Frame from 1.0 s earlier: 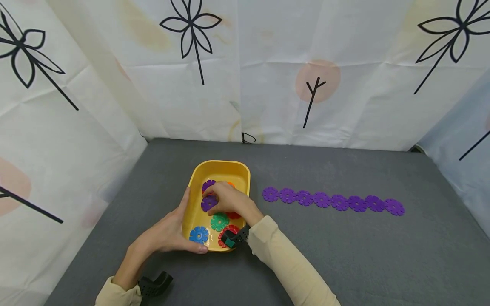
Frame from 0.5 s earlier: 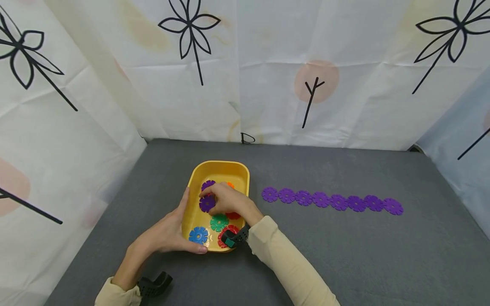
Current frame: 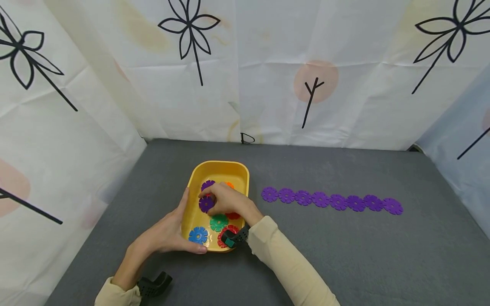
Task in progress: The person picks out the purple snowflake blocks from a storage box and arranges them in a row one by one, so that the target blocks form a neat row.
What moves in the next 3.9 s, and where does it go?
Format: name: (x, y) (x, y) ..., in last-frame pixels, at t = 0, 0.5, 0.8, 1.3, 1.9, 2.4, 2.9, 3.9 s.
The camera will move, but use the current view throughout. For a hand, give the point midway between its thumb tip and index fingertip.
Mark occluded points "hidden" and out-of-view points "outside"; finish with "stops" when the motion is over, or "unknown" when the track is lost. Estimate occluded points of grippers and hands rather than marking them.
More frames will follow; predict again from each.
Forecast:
purple snowflake block: (207, 203) (203, 193) (207, 191) (243, 186) (337, 196) (404, 206) (417, 210) (412, 208)
right hand: (200, 207) (196, 197) (202, 193) (238, 187) (334, 195) (399, 204) (416, 207) (412, 208)

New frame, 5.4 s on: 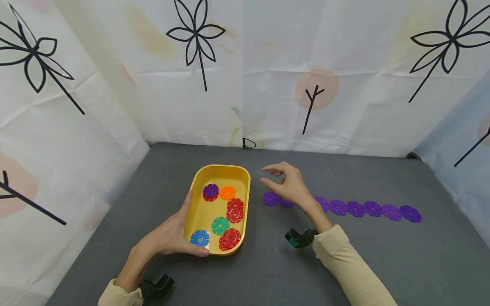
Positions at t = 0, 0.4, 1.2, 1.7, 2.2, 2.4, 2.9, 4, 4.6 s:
purple snowflake block: (211, 190) (211, 190) (211, 192) (214, 199) (214, 197) (215, 196) (215, 195) (277, 181) (394, 195)
right hand: (261, 178) (222, 175) (207, 195) (211, 204) (210, 200) (210, 199) (209, 199) (274, 183) (385, 193)

